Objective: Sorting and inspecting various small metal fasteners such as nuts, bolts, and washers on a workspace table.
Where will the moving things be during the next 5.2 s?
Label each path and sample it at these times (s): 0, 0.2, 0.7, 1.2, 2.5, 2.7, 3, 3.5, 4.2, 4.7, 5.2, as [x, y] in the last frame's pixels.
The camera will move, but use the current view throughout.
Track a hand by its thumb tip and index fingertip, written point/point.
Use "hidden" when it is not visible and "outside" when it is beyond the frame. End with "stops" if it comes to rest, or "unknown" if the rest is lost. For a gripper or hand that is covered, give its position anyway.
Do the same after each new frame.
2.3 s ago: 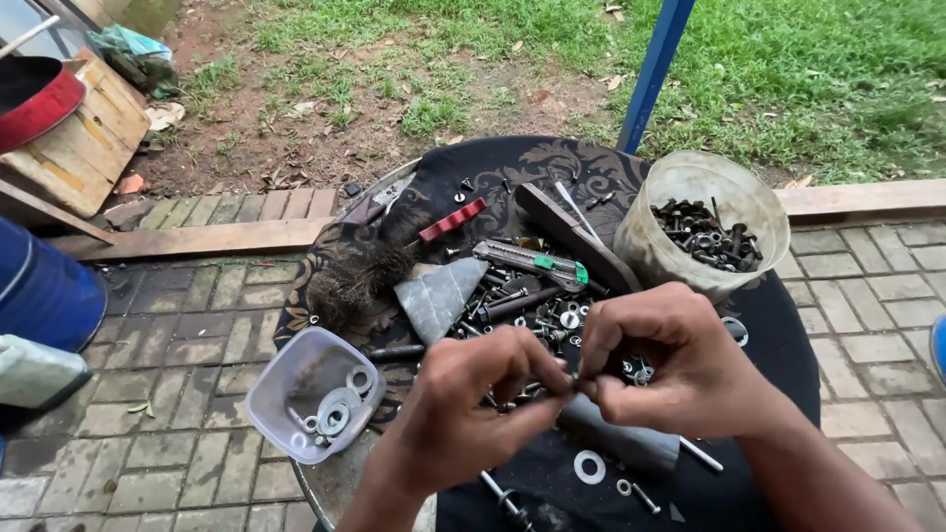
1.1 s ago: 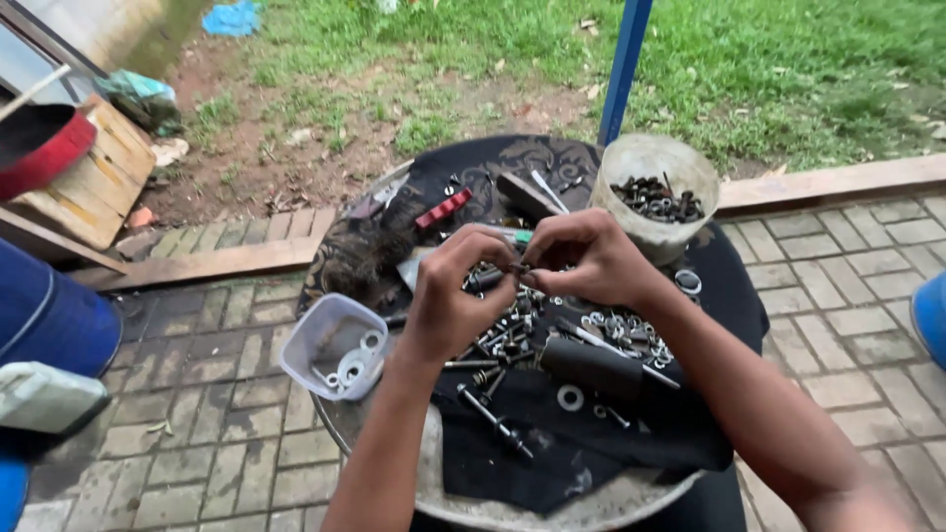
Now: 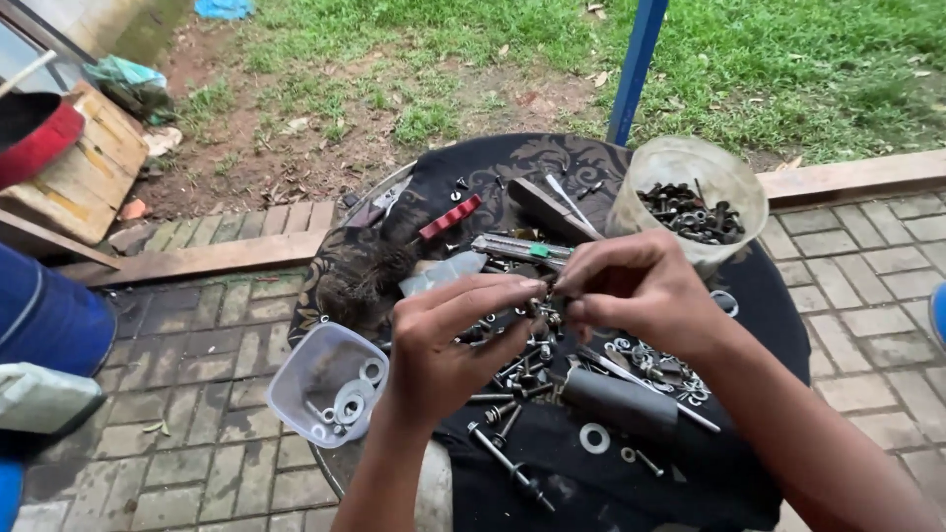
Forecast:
small dark metal bolt: [550, 306] [552, 303] [566, 318] [571, 326] [578, 322] [581, 324] [581, 327] [583, 330] stops
left hand: [539, 311]/[544, 291] [544, 314]/[545, 281] [560, 335]/[559, 295] [563, 340]/[562, 309] [571, 341]/[570, 308] [578, 344]/[574, 311] [575, 345]/[575, 310] [575, 351]/[577, 315] stops
right hand: [561, 313]/[566, 304] [567, 324]/[560, 302] [580, 323]/[584, 316] [582, 334]/[593, 325] [587, 332]/[603, 324] [589, 335]/[606, 326] [590, 338]/[605, 327] [589, 354]/[602, 341] [588, 357]/[607, 345] [589, 355]/[602, 341] [587, 346]/[606, 336]

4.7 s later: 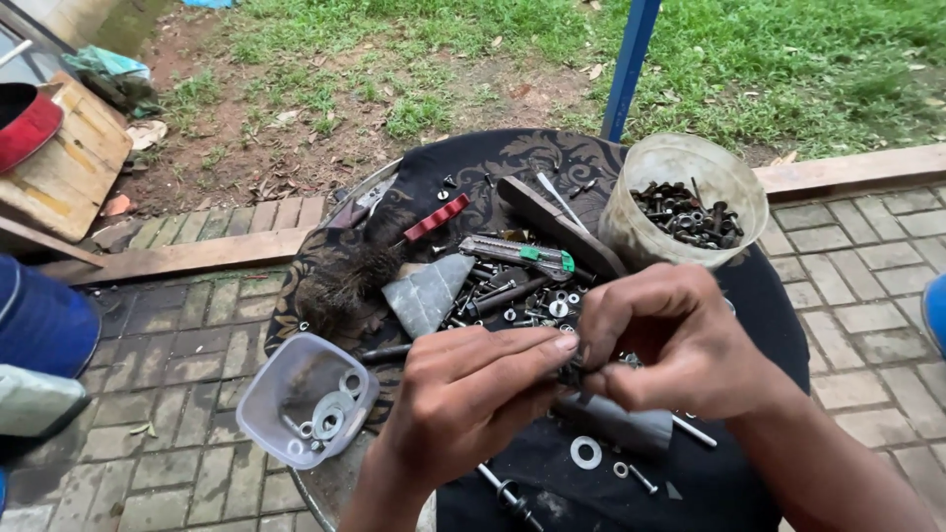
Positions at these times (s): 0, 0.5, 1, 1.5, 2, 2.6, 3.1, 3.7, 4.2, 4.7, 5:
small dark metal bolt: [573, 365] [572, 366] [571, 367] [572, 368] [577, 383] [576, 384] [575, 379] [560, 363] stops
left hand: [562, 384]/[567, 350] [562, 384]/[567, 349] [561, 383]/[568, 350] [558, 385]/[567, 354] [564, 400]/[576, 365] [567, 403]/[575, 365] [563, 401]/[570, 364] [554, 378]/[555, 336] [553, 372]/[555, 340] [551, 376]/[557, 338] [561, 382]/[558, 342]
right hand: [578, 388]/[592, 372] [576, 377]/[596, 365] [577, 384]/[592, 366] [577, 388]/[595, 375] [586, 395]/[606, 389] [580, 403]/[607, 392] [582, 402]/[600, 390] [560, 337]/[571, 344] [568, 363]/[557, 365] [575, 363]/[581, 357] [580, 368]/[574, 346]

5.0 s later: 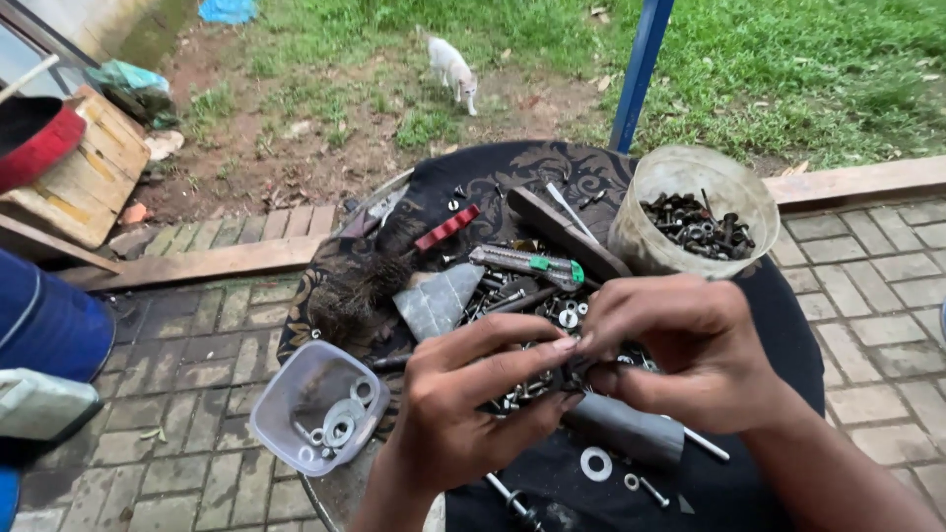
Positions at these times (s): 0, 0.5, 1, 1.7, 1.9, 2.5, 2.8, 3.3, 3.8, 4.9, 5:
small dark metal bolt: [572, 369] [571, 378] [580, 387] [581, 381] [580, 381] [580, 381] [576, 375] stops
left hand: [575, 391]/[572, 350] [572, 395]/[570, 361] [575, 400]/[578, 372] [571, 385]/[566, 370] [571, 383]/[562, 371] [572, 382]/[562, 378] [571, 377]/[556, 377] [572, 375]/[555, 375] [579, 376]/[564, 365] [572, 379]/[576, 357] [570, 377]/[577, 352]
right hand: [594, 377]/[587, 355] [595, 376]/[597, 360] [588, 388]/[593, 387] [584, 382]/[598, 377] [584, 380]/[598, 379] [591, 379]/[613, 373] [588, 375]/[617, 372] [587, 372]/[605, 366] [582, 373]/[603, 369] [581, 388]/[602, 377] [587, 375]/[602, 363]

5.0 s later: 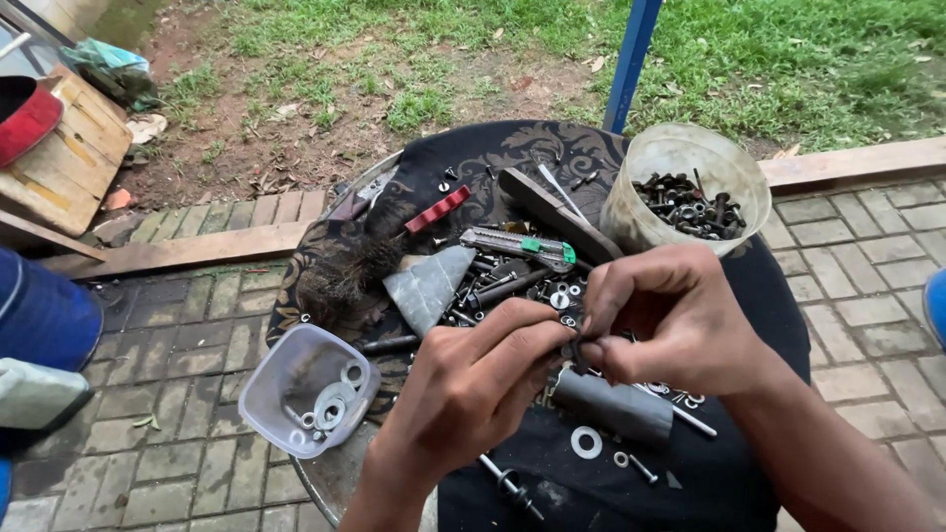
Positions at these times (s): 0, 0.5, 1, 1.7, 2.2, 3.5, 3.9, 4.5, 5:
left hand: [559, 354]/[567, 329] [561, 356]/[562, 340] [560, 356]/[559, 342] [563, 358]/[564, 342] [562, 364]/[557, 345] [566, 358]/[541, 361] [561, 351]/[544, 355] stops
right hand: [577, 352]/[592, 340] [573, 374]/[596, 320] [578, 366]/[608, 320] [580, 364]/[609, 324] [576, 375]/[603, 348] [569, 362]/[594, 353] [576, 352]/[602, 342] [567, 354]/[597, 348] [564, 355]/[589, 345]

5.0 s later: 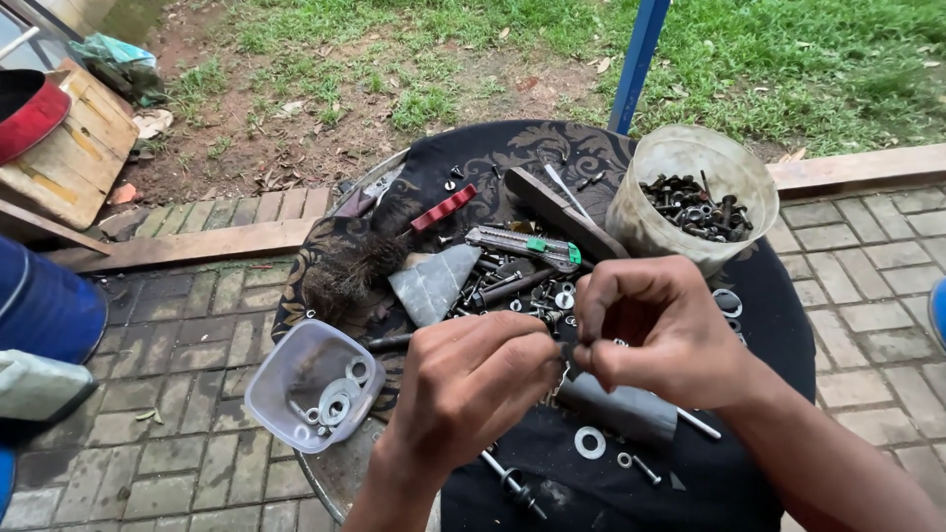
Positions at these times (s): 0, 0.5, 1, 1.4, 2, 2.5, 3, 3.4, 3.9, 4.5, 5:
left hand: [563, 350]/[546, 354] [568, 348]/[543, 350] [565, 350]/[553, 343] [567, 353]/[558, 337] [573, 360]/[563, 339] [569, 358]/[564, 332] [567, 356]/[562, 327] [563, 356]/[554, 335] [574, 367]/[560, 352] stops
right hand: [570, 356]/[595, 346] [564, 360]/[595, 349] [568, 361]/[597, 355] [573, 366]/[598, 357] [580, 367]/[609, 354] [587, 339]/[594, 329] [586, 356]/[594, 334] [586, 357]/[583, 343] [584, 393]/[587, 365] [586, 397]/[588, 361] [579, 386]/[585, 360]

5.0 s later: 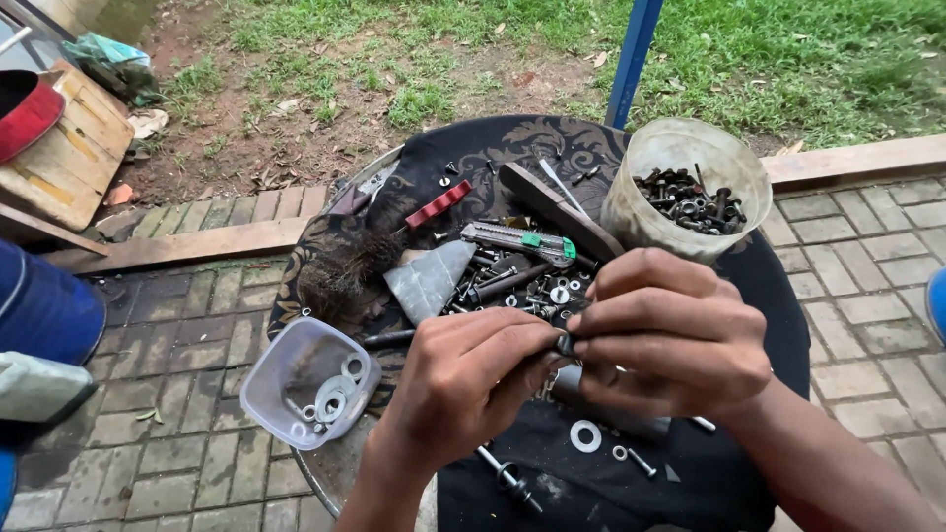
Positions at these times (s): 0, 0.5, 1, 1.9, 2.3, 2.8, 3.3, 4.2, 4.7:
right hand: [569, 373]/[576, 348] [559, 374]/[579, 350] [561, 379]/[581, 355] [556, 374]/[583, 349] [559, 383]/[582, 355] [562, 392]/[580, 359] [570, 404]/[574, 377] [572, 394]/[575, 366] [574, 384]/[583, 360]

